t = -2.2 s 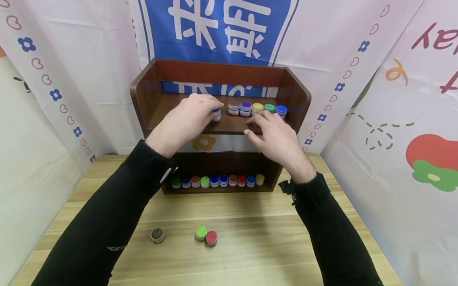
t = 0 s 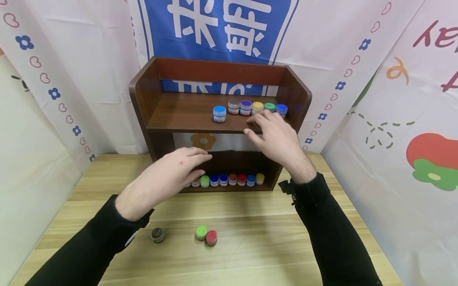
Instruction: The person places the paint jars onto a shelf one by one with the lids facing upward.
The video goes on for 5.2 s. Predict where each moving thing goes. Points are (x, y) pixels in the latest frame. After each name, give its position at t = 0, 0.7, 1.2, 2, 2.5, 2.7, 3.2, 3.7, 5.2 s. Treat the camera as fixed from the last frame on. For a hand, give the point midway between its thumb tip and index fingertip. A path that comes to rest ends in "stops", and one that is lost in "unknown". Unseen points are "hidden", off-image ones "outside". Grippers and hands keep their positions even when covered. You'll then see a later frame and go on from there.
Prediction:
paint jar with lime green lid: (201, 233) (201, 233) (201, 233) (202, 232) (202, 227) (201, 220) (200, 203) (199, 182) (203, 121)
left hand: (201, 166) (206, 194) (204, 212) (201, 233) (199, 228) (200, 222) (199, 205) (197, 183) (198, 120)

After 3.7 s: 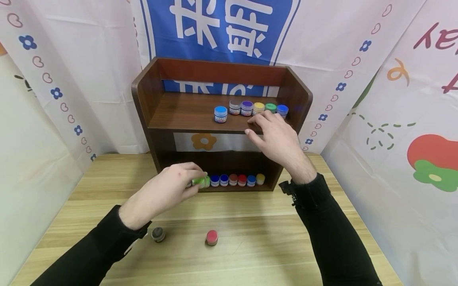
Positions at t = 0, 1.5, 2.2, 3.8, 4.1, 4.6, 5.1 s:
paint jar with lime green lid: (200, 182) (204, 121) (206, 115) stops
left hand: (198, 183) (200, 120) (203, 113) (205, 131) (207, 145) (215, 170) (219, 195)

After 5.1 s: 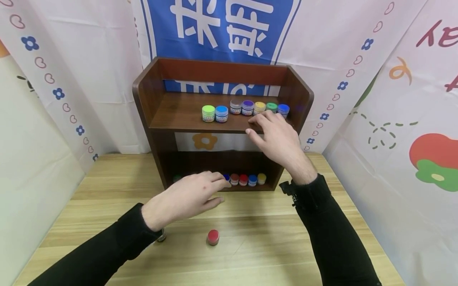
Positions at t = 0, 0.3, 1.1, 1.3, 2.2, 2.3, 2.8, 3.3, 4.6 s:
paint jar with red lid: (213, 238) (213, 238) (214, 236) (215, 236) (213, 208) (212, 204) (208, 183) (203, 162) (194, 113)
left hand: (220, 194) (220, 207) (214, 234) (212, 237) (210, 212) (210, 208) (207, 186) (201, 164) (190, 113)

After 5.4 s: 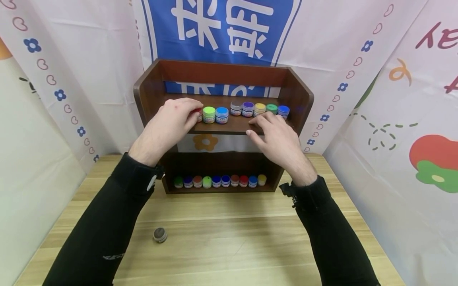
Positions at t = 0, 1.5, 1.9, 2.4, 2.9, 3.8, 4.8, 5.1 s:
paint jar with dark gray lid: (160, 235) (160, 235) (160, 235) (160, 235) (160, 235) (162, 233) (175, 191) (174, 177)
left hand: (196, 112) (188, 149) (190, 170) (189, 197) (174, 218) (159, 231) (172, 194) (171, 180)

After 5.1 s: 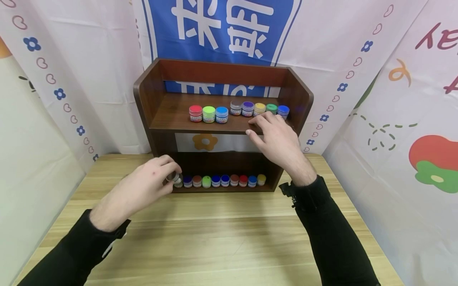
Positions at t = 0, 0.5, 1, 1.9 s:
paint jar with dark gray lid: (174, 176) (171, 152) (175, 123) (184, 114)
left hand: (171, 179) (169, 153) (172, 122) (182, 112)

